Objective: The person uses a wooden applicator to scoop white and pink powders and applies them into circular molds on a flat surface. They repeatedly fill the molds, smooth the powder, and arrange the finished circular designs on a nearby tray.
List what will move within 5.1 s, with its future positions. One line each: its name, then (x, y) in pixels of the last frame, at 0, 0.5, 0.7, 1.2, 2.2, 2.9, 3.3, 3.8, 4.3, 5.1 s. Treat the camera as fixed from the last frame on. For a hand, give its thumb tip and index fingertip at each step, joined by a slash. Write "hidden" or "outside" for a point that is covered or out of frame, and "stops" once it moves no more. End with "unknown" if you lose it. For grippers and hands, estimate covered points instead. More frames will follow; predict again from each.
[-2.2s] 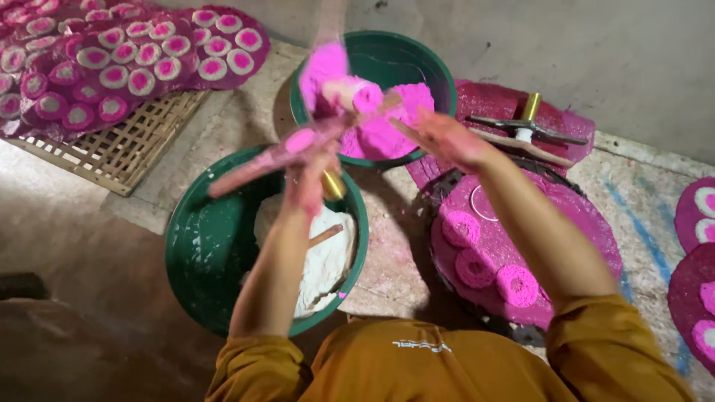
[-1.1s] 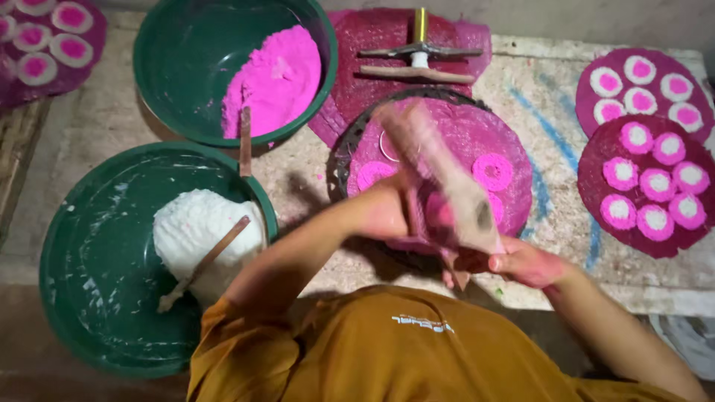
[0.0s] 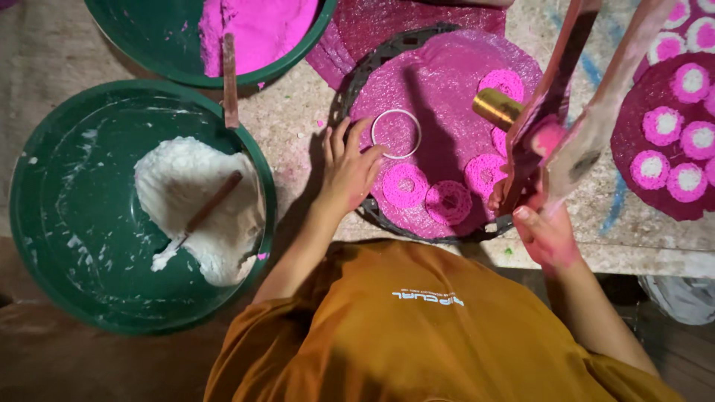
wooden press handle with brass barrel: (525, 128) (409, 176) (425, 156) (403, 142) (420, 99) (529, 101) (552, 104) (559, 122) (523, 117) (391, 129)
wooden plunger with white piston: (581, 151) (452, 163) (457, 122) (419, 119) (446, 90) (572, 109) (596, 117) (603, 138) (566, 130) (403, 107)
white ring mold: (395, 134) (387, 135) (387, 135) (387, 135) (387, 135) (405, 133) (417, 101) (394, 92) (390, 126) (390, 135)
left hand: (380, 163)/(385, 149) (319, 83)/(384, 48) (327, 44)/(361, 56) (305, 62)/(325, 74) (342, 41)/(366, 38) (415, 152)/(391, 99) (424, 129)/(402, 66) (348, 117)/(343, 90) (386, 154)/(389, 149) (315, 48)/(329, 68)
right hand: (518, 214)/(516, 173) (486, 183)/(453, 217) (488, 140)/(473, 190) (449, 132)/(465, 174) (477, 105)/(491, 113) (590, 149)/(533, 146) (610, 161)/(547, 168) (614, 181)/(547, 171) (582, 172)/(519, 175) (434, 111)/(447, 149)

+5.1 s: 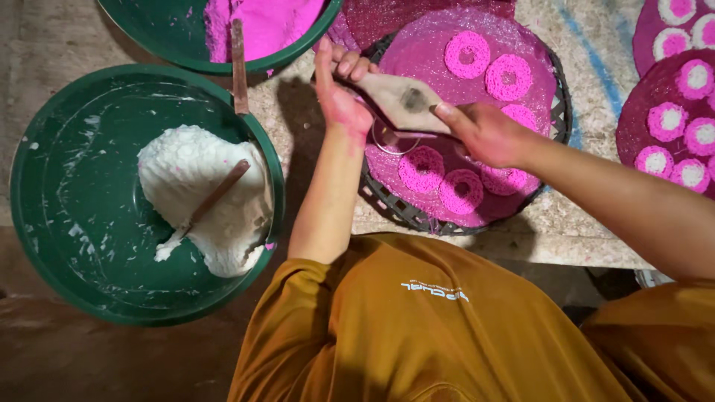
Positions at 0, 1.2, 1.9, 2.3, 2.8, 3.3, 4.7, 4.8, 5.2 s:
wooden press handle with brass barrel: (397, 125) (434, 109) (550, 108) (558, 119) (566, 127) (587, 143) (126, 236) (90, 223) outside
wooden plunger with white piston: (409, 103) (447, 90) (585, 104) (590, 116) (597, 126) (621, 144) (382, 272) (325, 183) outside
white ring mold: (395, 132) (395, 132) (399, 129) (401, 127) (405, 103) (459, 122) (453, 128) stops
wooden spatula for pink dough: (238, 67) (238, 67) (238, 67) (238, 67) (238, 67) (238, 67) (238, 67) (238, 67) (212, 51)
left hand: (320, 43)/(334, 64) (375, 45)/(379, 49) (388, 162)/(388, 98) (400, 155)/(394, 92) (408, 139)/(389, 63) (443, 150)/(470, 80) (223, 272)/(249, 238) (105, 266)/(178, 222) outside
right hand: (441, 107)/(454, 146) (477, 93)/(493, 117) (601, 146)/(547, 166) (602, 163)/(553, 164) (609, 169)/(558, 172) (624, 192)/(567, 192) (446, 268)/(457, 217) (372, 143)/(388, 98) (164, 15)/(231, 18)

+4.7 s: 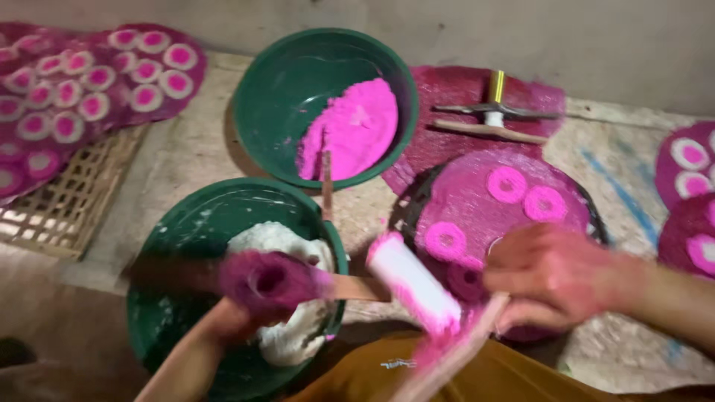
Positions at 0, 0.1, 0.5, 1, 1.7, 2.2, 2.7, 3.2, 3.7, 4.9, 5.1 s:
wooden press handle with brass barrel: (268, 279) (262, 263) (227, 129) (227, 125) (233, 111) (319, 180) (303, 202) (308, 212) (286, 214) (282, 176) (267, 168)
wooden plunger with white piston: (447, 329) (405, 259) (218, 75) (223, 78) (231, 69) (338, 128) (329, 151) (339, 162) (314, 152) (260, 87) (255, 99)
wooden spatula for pink dough: (326, 184) (326, 184) (315, 172) (318, 114) (346, 148) (422, 113) (471, 170) (460, 188) (460, 189) (348, 173) (338, 190)
left hand: (326, 316)/(341, 297) (267, 291)/(306, 273) (252, 127)/(254, 127) (247, 119)/(236, 110) (252, 106)/(231, 93) (330, 186)/(318, 151) (324, 202)/(320, 180) (331, 213)/(330, 194) (262, 180)/(297, 156) (295, 150)/(218, 113) (283, 138)/(215, 107)
right hand: (498, 327)/(505, 292) (441, 235)/(453, 207) (295, 149)/(333, 153) (338, 120)/(314, 118) (353, 153)/(327, 150) (387, 150)/(373, 142) (438, 186)/(412, 176) (423, 207)/(398, 194) (428, 210)/(413, 194) (357, 187)/(347, 158) (355, 208)/(340, 182)

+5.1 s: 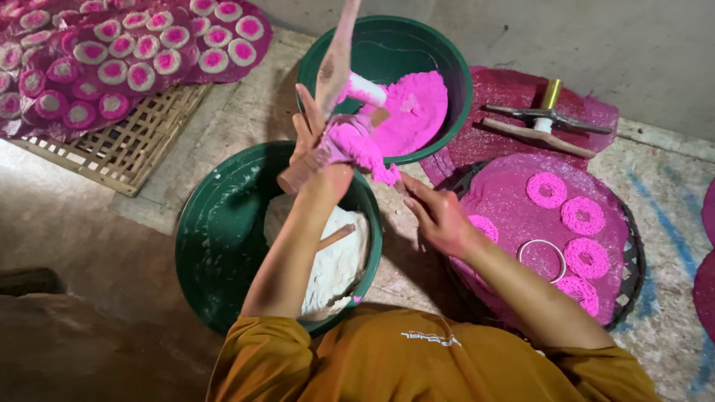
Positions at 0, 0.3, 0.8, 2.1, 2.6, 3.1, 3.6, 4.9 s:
wooden press handle with brass barrel: (337, 147) (288, 117) (407, 207) (590, 301) (550, 269) (562, 260) (550, 280) outside
wooden plunger with white piston: (341, 78) (291, 56) (460, 138) (652, 297) (581, 262) (598, 260) (586, 275) outside
wooden spatula for pink dough: (397, 182) (388, 170) (404, 141) stops
left hand: (358, 121)/(303, 79) (312, 119)/(302, 99) (400, 228)/(425, 203) (541, 196)/(588, 192) (493, 186)/(506, 188) (514, 180)/(527, 186) (508, 193)/(528, 201) (557, 258)/(561, 256)
right hand: (411, 203)/(400, 175) (407, 189)/(398, 165) (507, 135)/(498, 74) (699, 327)/(616, 348) (611, 293)/(597, 334) (618, 285)/(614, 310) (615, 306)/(616, 344) outside

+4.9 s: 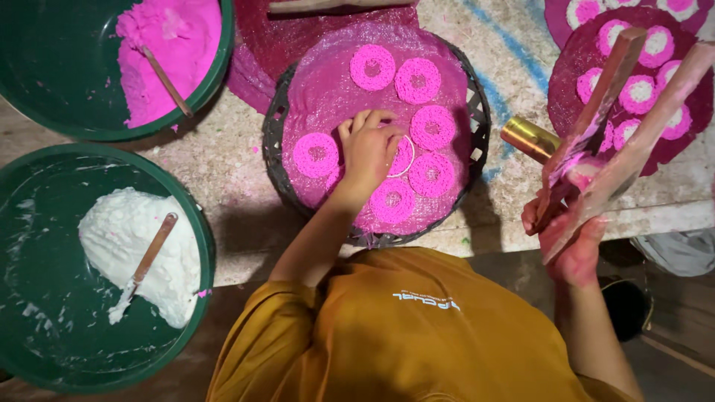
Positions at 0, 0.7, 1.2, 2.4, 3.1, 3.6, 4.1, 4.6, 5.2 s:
wooden press handle with brass barrel: (564, 159) (559, 156) (561, 154) (340, 122) (345, 114) (438, 81) (541, 126) (545, 141) (299, 379)
wooden plunger with white piston: (606, 184) (602, 182) (607, 169) (351, 102) (354, 95) (457, 65) (576, 134) (581, 150) (366, 381)
white ring mold: (392, 155) (392, 151) (354, 112) (346, 127) (346, 127) (346, 127) (334, 98) (319, 107) (304, 114)
left hand: (399, 138)/(401, 135) (405, 173)/(383, 116) (370, 135)/(334, 77) (221, 70)/(257, 78) (226, 49)/(262, 67) (350, 87)/(345, 69) (349, 131)/(319, 56) (330, 122)/(301, 55) outside/(376, 350)
right hand: (612, 224)/(551, 199) (604, 225)/(546, 196) (605, 219)/(544, 189) (375, 111)/(393, 129) (372, 108)/(384, 104) (482, 80)/(489, 112) (596, 165)/(536, 181) (593, 190)/(536, 193) (392, 364)/(386, 296)

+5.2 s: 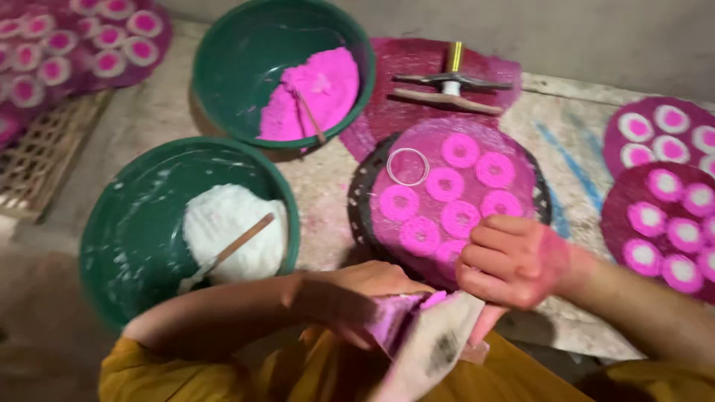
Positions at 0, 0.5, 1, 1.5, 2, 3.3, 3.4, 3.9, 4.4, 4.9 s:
wooden press handle with brass barrel: (385, 318) (200, 260) (198, 116) (197, 94) (191, 83) (250, 183) (220, 172) (188, 143) (155, 104) (304, 176)
wooden plunger with white piston: (436, 344) (346, 295) (185, 39) (182, 39) (170, 28) (277, 125) (230, 115) (179, 71) (154, 44) (340, 90)
wooden spatula for pink dough: (309, 116) (309, 116) (307, 117) (299, 76) (287, 112) (329, 151) (353, 140) (279, 172) (292, 131) (275, 66)
left hand: (400, 364)/(455, 309) (232, 287)/(262, 266) (227, 117)/(226, 112) (219, 81)/(197, 69) (213, 80)/(184, 64) (269, 182)/(265, 162) (237, 171)/(240, 160) (213, 133)/(187, 102) (184, 105)/(160, 89) (307, 195)/(324, 166)
right hand: (459, 337)/(467, 273) (378, 304)/(397, 271) (291, 111)/(298, 84) (285, 86)/(289, 90) (303, 120)/(286, 119) (295, 177)/(283, 168) (344, 165)/(313, 154) (306, 187)/(278, 164) (314, 146)/(295, 125) (350, 67)/outside

